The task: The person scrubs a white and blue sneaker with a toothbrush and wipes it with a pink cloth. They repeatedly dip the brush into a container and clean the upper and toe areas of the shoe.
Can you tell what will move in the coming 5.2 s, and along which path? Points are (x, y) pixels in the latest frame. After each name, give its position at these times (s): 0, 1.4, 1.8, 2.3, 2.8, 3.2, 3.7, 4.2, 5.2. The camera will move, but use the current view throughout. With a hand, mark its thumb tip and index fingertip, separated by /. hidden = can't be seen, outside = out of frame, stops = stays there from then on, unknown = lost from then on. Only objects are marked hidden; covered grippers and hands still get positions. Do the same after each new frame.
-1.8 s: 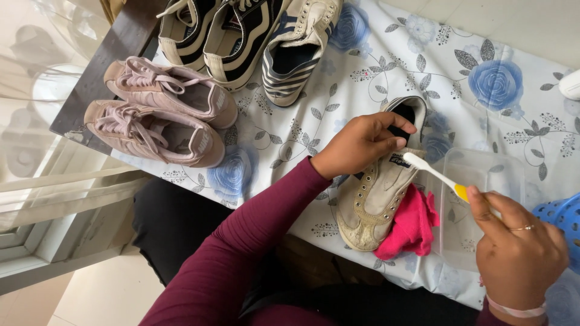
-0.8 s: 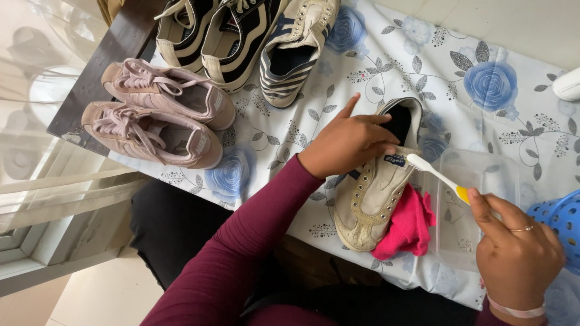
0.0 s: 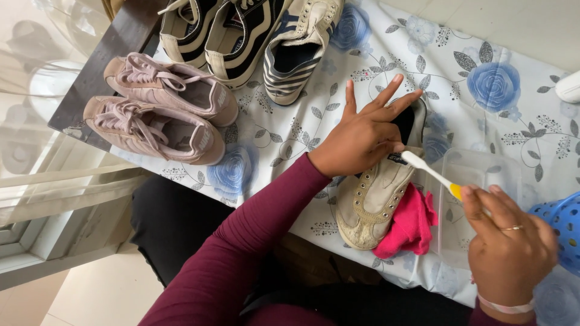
white and yellow toothbrush: (444, 181) (433, 195) (426, 197) (424, 207) (435, 197) (429, 197) (415, 210) (425, 203) (430, 207)
right hand: (498, 208)/(460, 196) (474, 215)/(455, 204) (473, 218)/(451, 203) (470, 233)/(447, 211) (475, 222)/(457, 208) (467, 224)/(450, 207) (460, 238)/(437, 216) (468, 232)/(445, 207) (482, 246)/(450, 215)

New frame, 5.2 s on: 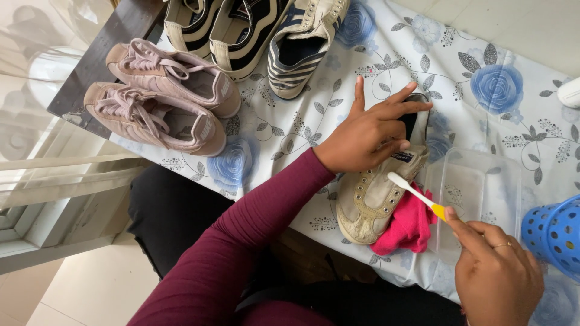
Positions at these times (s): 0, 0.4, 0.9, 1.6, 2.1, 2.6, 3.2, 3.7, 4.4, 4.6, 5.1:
white and yellow toothbrush: (429, 202) (448, 201) (481, 204) (481, 201) (450, 202) (430, 201) (438, 194) (431, 193) (431, 208) (443, 200) (427, 204)
left hand: (407, 141)/(392, 150) (409, 144)/(395, 150) (409, 152)/(408, 150) (408, 149)/(406, 151) (402, 150)/(403, 147) (419, 148)/(394, 155) (420, 147)/(399, 156) (418, 147)/(398, 156) (418, 143)/(396, 156) (418, 142)/(394, 155) (421, 145)/(398, 155)
right hand: (478, 242)/(448, 210) (478, 235)/(467, 207) (518, 252)/(500, 216) (511, 250)/(493, 214) (474, 232)/(473, 209) (466, 227)/(454, 209) (483, 220)/(461, 203) (481, 217)/(458, 202) (477, 235)/(456, 217) (484, 230)/(466, 213) (468, 236)/(449, 214)

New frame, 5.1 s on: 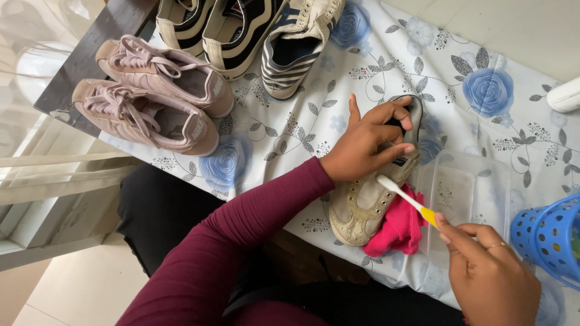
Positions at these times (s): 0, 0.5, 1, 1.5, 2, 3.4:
white and yellow toothbrush: (418, 206) (415, 204) (416, 204) (405, 217) (480, 200) (480, 206)
left hand: (412, 148)/(390, 157) (411, 147)/(389, 157) (411, 148)/(388, 157) (412, 147)/(391, 156) (419, 159)/(413, 149) (420, 249)/(444, 234)
right hand: (458, 238)/(440, 216) (459, 229)/(441, 217) (451, 233)/(433, 213) (448, 240)/(428, 223) (504, 233)/(500, 209) (497, 243)/(485, 215)

